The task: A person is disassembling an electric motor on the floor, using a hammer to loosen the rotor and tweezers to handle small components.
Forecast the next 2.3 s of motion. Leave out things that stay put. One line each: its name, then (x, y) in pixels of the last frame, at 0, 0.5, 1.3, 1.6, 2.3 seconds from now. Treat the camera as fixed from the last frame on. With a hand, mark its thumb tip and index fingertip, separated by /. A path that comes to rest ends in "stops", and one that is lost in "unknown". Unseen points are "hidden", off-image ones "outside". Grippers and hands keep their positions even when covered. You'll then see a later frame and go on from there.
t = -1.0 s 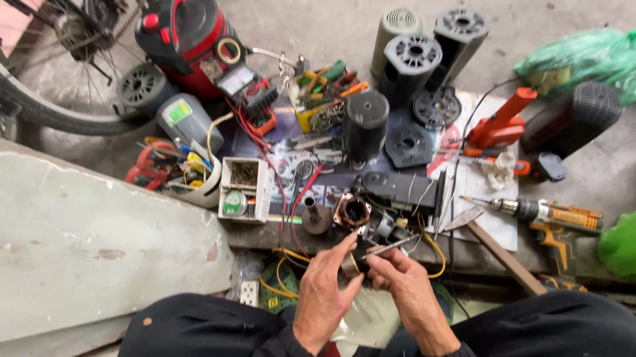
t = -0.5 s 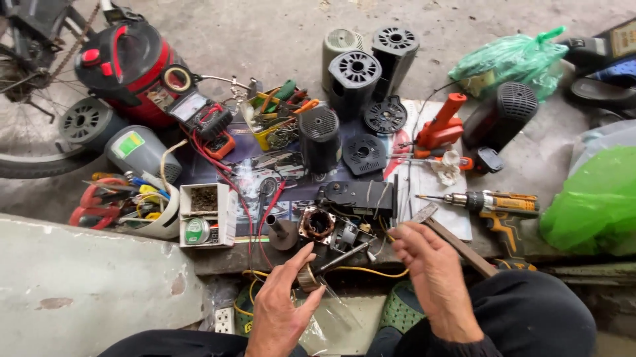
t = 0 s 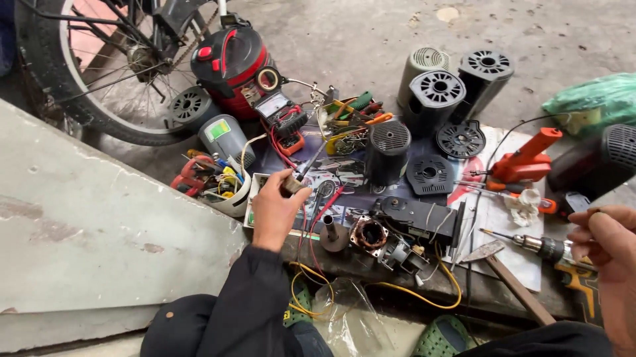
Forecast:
metal motor rotor with shaft: (294, 183) (297, 200) (310, 178) stops
small dark washer: (590, 211) (529, 228) (415, 180) (512, 179) hidden
left hand: (308, 194)/(290, 174) (307, 201)/(292, 195) (298, 195)/(287, 189) (426, 187)/(426, 177) unknown
right hand: (595, 224)/(580, 219) (536, 238)/(528, 231) (412, 191)/(419, 179) (512, 204)/(524, 184) unknown

